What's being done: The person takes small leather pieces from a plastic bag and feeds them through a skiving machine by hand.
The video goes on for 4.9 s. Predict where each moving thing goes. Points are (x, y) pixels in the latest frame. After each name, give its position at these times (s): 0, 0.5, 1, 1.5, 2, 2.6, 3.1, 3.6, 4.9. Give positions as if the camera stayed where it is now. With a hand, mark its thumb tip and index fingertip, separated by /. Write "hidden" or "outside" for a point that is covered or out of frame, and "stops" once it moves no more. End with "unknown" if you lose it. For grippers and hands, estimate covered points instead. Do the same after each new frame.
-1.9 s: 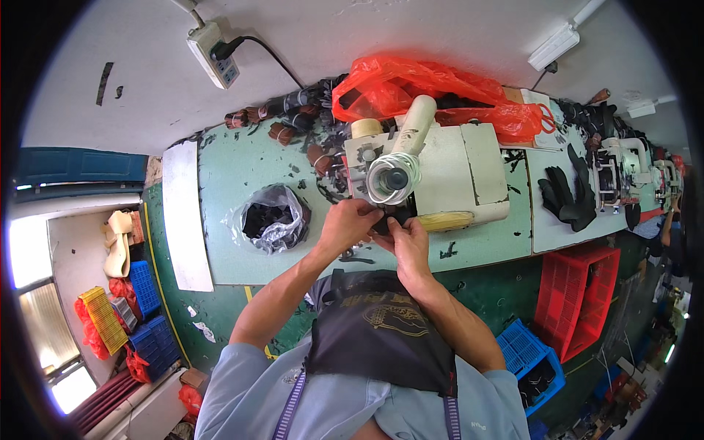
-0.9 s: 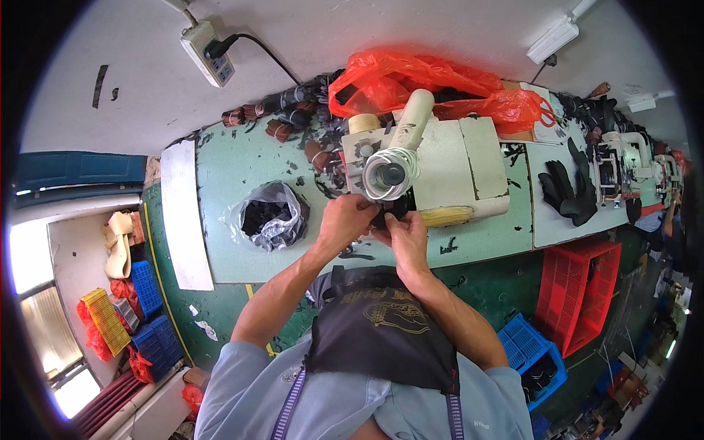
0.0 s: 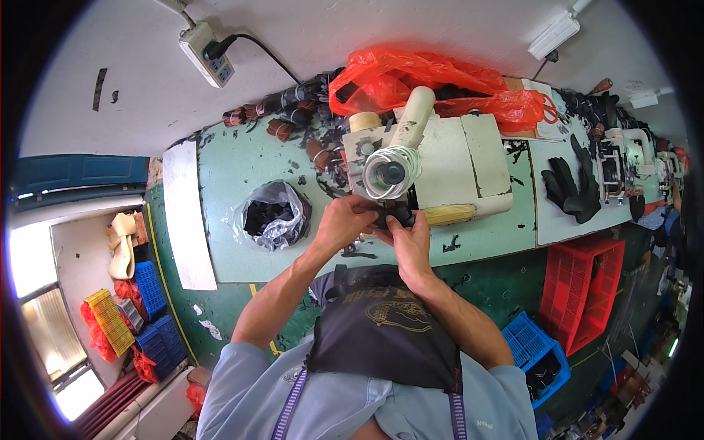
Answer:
stack of small black leather pieces: (396, 214) (396, 215) (400, 214) (402, 211) (403, 210) (476, 166) stops
left hand: (376, 212)/(373, 212) (375, 211)/(374, 210) (377, 212)/(374, 211) (376, 212)/(369, 203) (376, 212)/(370, 202) (326, 216)/(322, 214) (269, 229)/(265, 223) (273, 218)/(266, 202) (341, 246)/(340, 230)
right hand: (390, 216)/(397, 211) (390, 216)/(396, 213) (392, 216)/(400, 209) (393, 215)/(403, 208) (393, 214)/(403, 209) (473, 175)/(488, 165) (421, 177)/(417, 168) (470, 172)/(479, 159) (356, 244)/(356, 237)

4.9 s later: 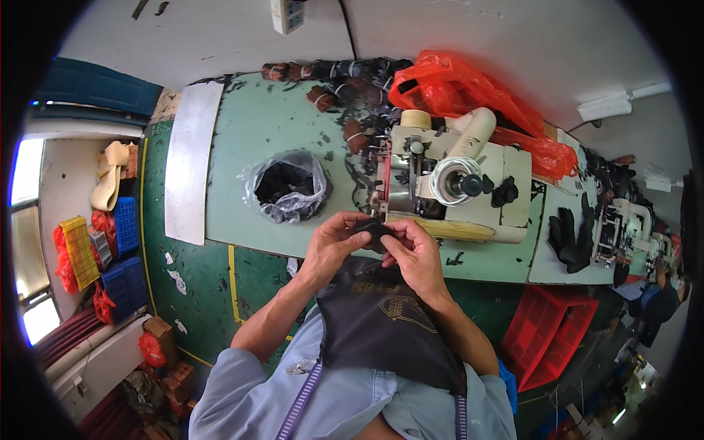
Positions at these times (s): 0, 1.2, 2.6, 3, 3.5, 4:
stack of small black leather pieces: (373, 233) (409, 259) (405, 246) (428, 241) (411, 249) (404, 253)
left hand: (367, 235)/(367, 218) (397, 254)/(404, 245) (396, 252)/(400, 241) (390, 245)/(388, 238) (403, 257)/(404, 248) (396, 262)/(398, 255)
right hand: (384, 237)/(383, 229) (418, 269)/(417, 251) (413, 252)/(410, 243) (429, 247)/(438, 240) (413, 253)/(410, 250) (402, 260)/(404, 256)

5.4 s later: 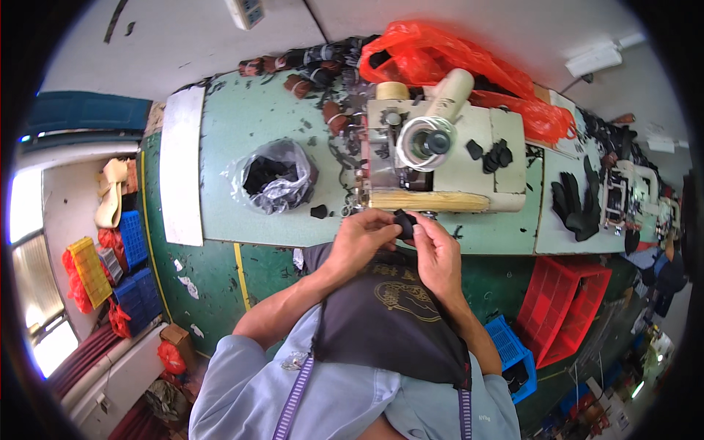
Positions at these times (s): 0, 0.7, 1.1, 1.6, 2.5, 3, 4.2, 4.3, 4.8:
stack of small black leather pieces: (404, 224) (398, 228) (401, 228) (391, 242) (396, 240) (404, 233) (461, 185) stops
left hand: (397, 228)/(397, 223) (394, 239)/(386, 233) (374, 229)/(379, 228) (372, 241)/(380, 236) (316, 218)/(314, 211) (388, 238)/(396, 234) (451, 194)/(459, 175) stops
right hand: (414, 228)/(411, 213) (407, 234)/(402, 216) (410, 232)/(402, 216) (403, 239)/(392, 230) (399, 241)/(392, 230) (405, 231)/(397, 219) (466, 199)/(481, 168) (464, 198)/(475, 175) (464, 192)/(473, 174)

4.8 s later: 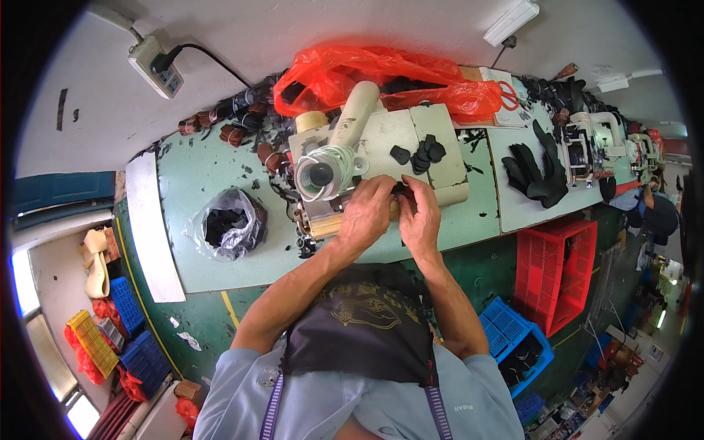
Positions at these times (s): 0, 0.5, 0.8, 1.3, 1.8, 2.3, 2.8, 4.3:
stack of small black leather pieces: (399, 188) (397, 191) (361, 232) (329, 230) (327, 222) (328, 219) (337, 213) (352, 210)
left hand: (390, 198)/(391, 183) (386, 199)/(393, 186) (358, 234)/(358, 221) (324, 227)/(324, 221) (323, 216)/(321, 213) (325, 209)/(321, 211) (324, 211)/(322, 212) (329, 209)/(326, 207)
right hand: (403, 198)/(406, 178) (399, 194)/(399, 181) (369, 235)/(371, 226) (336, 230)/(333, 224) (334, 222)/(330, 219) (336, 213)/(335, 218) (337, 214)/(341, 218) (346, 213)/(356, 211)

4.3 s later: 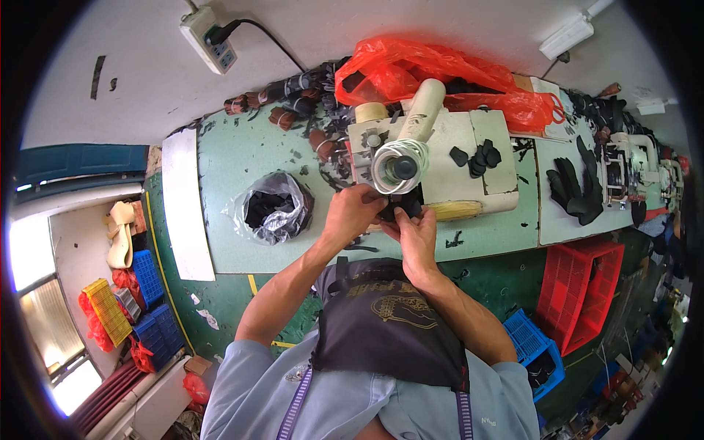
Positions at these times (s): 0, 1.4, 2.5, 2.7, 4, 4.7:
stack of small black leather pieces: (405, 206) (465, 158) hidden hidden hidden hidden
left hand: (381, 203)/(376, 201) (336, 217)/(334, 215) (262, 213)/(258, 205) (276, 200)/(264, 184) (276, 201)/(274, 191) (273, 213)/(271, 212)
right hand: (397, 209)/(406, 207) (420, 184)/(417, 171) (405, 242)/(402, 238) (395, 240)/(393, 236) (297, 191)/(294, 184) (294, 192)/(297, 187)

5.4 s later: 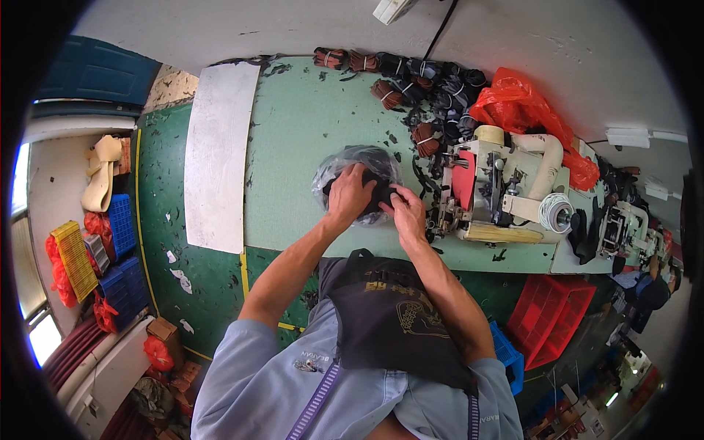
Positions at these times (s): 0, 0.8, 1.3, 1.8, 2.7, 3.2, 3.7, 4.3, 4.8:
stack of small black leather pieces: (382, 195) (374, 208) (486, 252) (523, 224) (519, 220) (471, 231) (475, 223) (486, 222) (486, 221)
left hand: (369, 181)/(363, 168) (369, 205)/(371, 194) (472, 262)/(491, 245) (509, 229)/(525, 212) (510, 226)/(522, 209) (473, 224)/(464, 219) (475, 214)/(465, 211) stops
right hand: (393, 194)/(390, 185) (384, 211)/(377, 203) (483, 256)/(497, 240) (518, 229)/(531, 216) (518, 228)/(523, 221) (481, 229)/(473, 227) (486, 222)/(480, 225) stops

